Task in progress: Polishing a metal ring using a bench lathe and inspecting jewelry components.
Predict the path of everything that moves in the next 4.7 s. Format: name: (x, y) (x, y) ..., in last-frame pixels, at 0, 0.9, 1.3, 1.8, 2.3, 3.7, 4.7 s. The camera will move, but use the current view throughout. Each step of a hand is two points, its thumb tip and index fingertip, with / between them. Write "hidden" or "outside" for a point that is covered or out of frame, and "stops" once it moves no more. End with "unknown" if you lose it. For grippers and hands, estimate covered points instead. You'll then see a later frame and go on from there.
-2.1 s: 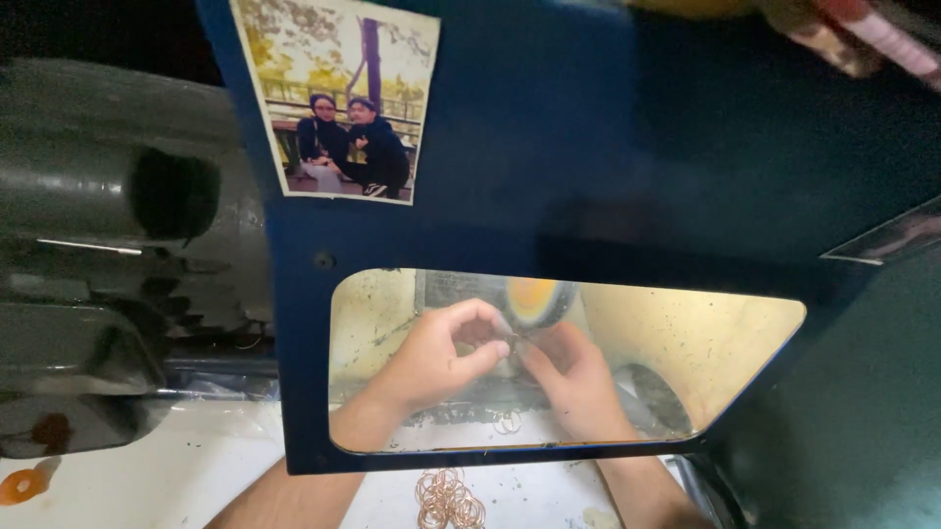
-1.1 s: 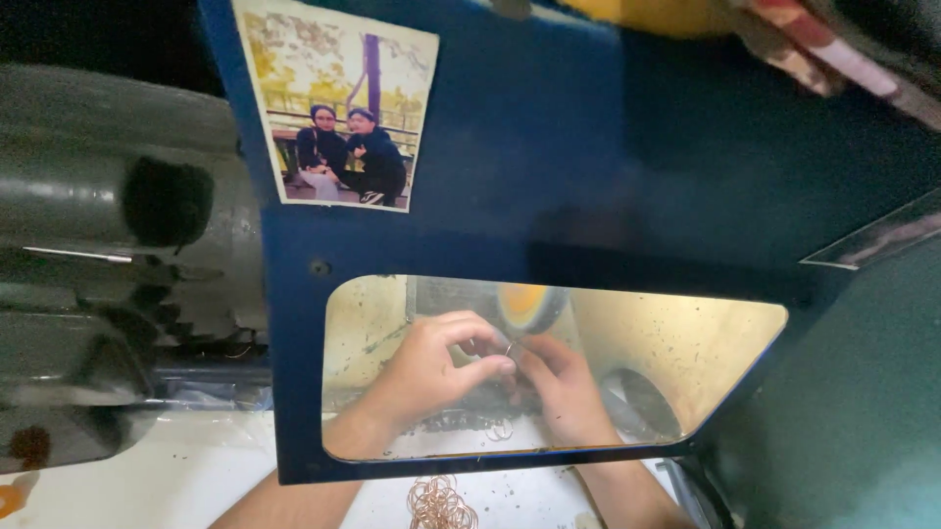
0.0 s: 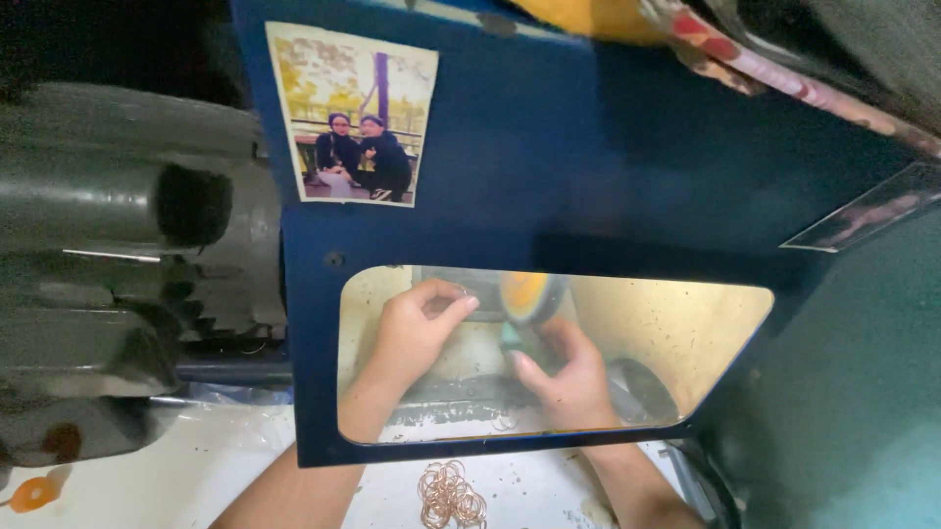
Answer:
small metal ring: (468, 292) (476, 299) (516, 336) (525, 335) (525, 336) (518, 330) (524, 341)
green polishing compound block: (519, 339) (487, 354) hidden hidden hidden hidden hidden
left hand: (474, 298)/(463, 295) (477, 306)/(477, 307) (518, 346)/(512, 355) (529, 341)/(524, 352) (527, 341)/(521, 355) (518, 335)/(515, 354) (523, 349)/(515, 356)
right hand: (509, 361)/(533, 329) (481, 366)/(484, 335) (520, 342)/(508, 337) (531, 332)/(517, 341) (527, 333)/(518, 349) (520, 332)/(514, 356) (519, 348)/(496, 343)

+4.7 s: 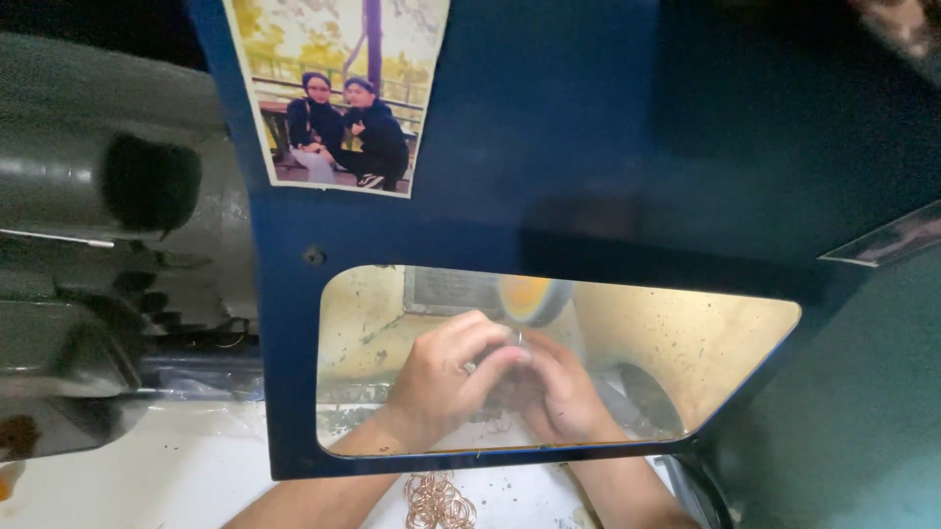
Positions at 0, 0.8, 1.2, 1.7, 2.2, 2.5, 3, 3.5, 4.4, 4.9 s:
small metal ring: (520, 339) (517, 329) (529, 353) (517, 334) (506, 333) (520, 332) (517, 330) (515, 333) (511, 327) (508, 319)
left hand: (520, 350)/(511, 356) (520, 340)/(512, 344) (531, 375)/(520, 362) (512, 335)/(518, 356) (502, 339)/(500, 345) (517, 337)/(514, 346) (512, 333)/(511, 344) (512, 338)/(510, 343) (514, 337)/(509, 339) (510, 328)/(504, 339)
right hand: (515, 347)/(491, 340) (513, 335)/(497, 345) (524, 350)/(506, 351) (528, 335)/(507, 334) (516, 342)/(510, 332) (529, 334)/(510, 329) (522, 339)/(510, 320) (523, 342)/(519, 322) (524, 334)/(514, 329) (519, 327)/(510, 335)

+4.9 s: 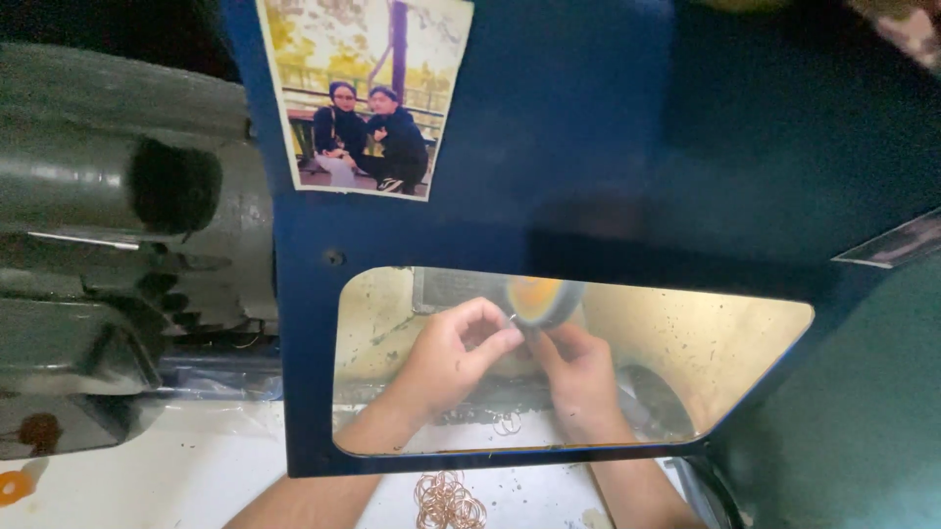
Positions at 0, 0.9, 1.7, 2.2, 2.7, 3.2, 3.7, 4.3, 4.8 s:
small metal ring: (518, 322) (523, 324) (514, 322) (518, 323) (523, 347) (521, 344) (527, 331) (523, 342) (519, 331)
left hand: (520, 331)/(514, 342) (521, 326)/(521, 340) (519, 330)/(515, 344) (521, 327)/(516, 344) (524, 354)/(516, 344) (513, 346)/(513, 349) (521, 330)/(529, 335) (521, 352)/(514, 357) (521, 341)/(517, 348)
right hand: (529, 330)/(519, 337) (533, 332)/(522, 328) (529, 330)/(516, 332) (529, 327)/(511, 315) (519, 357)/(523, 347) (529, 350)/(525, 330) (533, 334)/(522, 339) (528, 351)/(525, 340) (532, 336)/(523, 325)

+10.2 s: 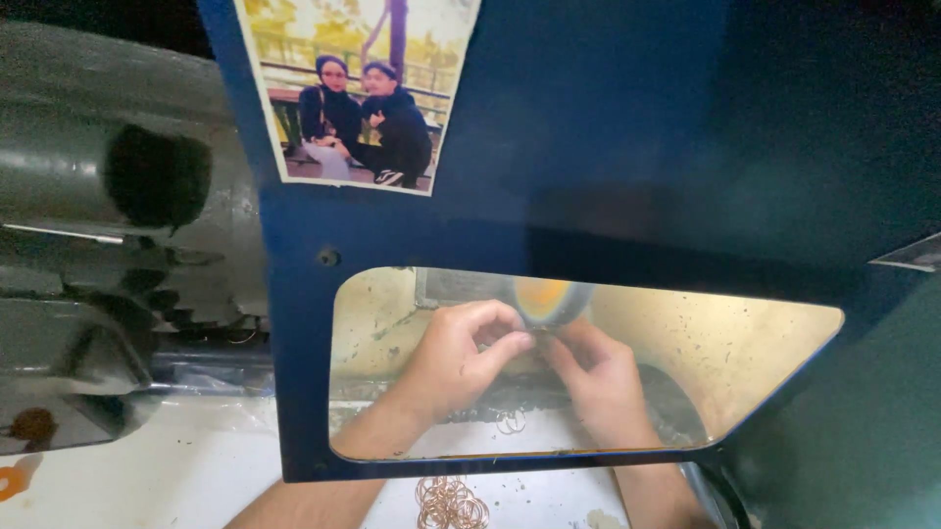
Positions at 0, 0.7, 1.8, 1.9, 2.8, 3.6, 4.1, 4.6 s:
small metal ring: (537, 332) (534, 327) (535, 350) (532, 351) (538, 335) (545, 339) (540, 357) (536, 337)
left hand: (530, 335)/(527, 341) (528, 327)/(529, 327) (525, 340)/(523, 345) (522, 341)/(523, 339) (533, 350)/(532, 335) stops
right hand: (543, 342)/(536, 328) (540, 329)/(539, 307) (536, 362)/(535, 350) (535, 365)/(533, 350) (541, 340)/(543, 332) (544, 348)/(546, 328) (526, 371)/(538, 355) (534, 344)/(536, 337)

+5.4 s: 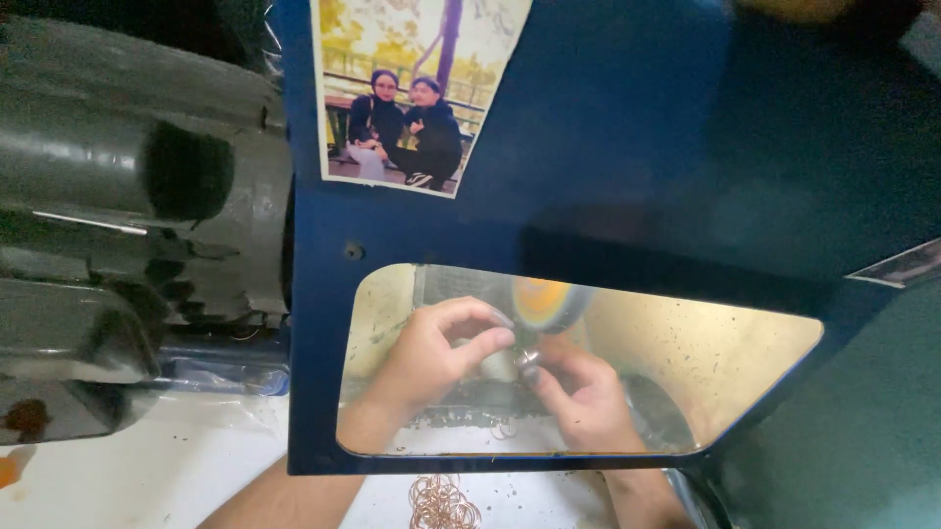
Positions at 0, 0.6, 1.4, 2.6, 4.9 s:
small metal ring: (528, 359) (533, 344) (529, 348) (514, 402) hidden
left hand: (510, 333)/(512, 331) (527, 333)/(535, 349) (526, 335)/(533, 346) (507, 335)/(508, 327) (434, 460)/(442, 401)
right hand: (529, 370)/(519, 351) (535, 357)/(534, 346) (529, 364)/(529, 345) (527, 394)/(514, 386) (521, 367)/(534, 309)

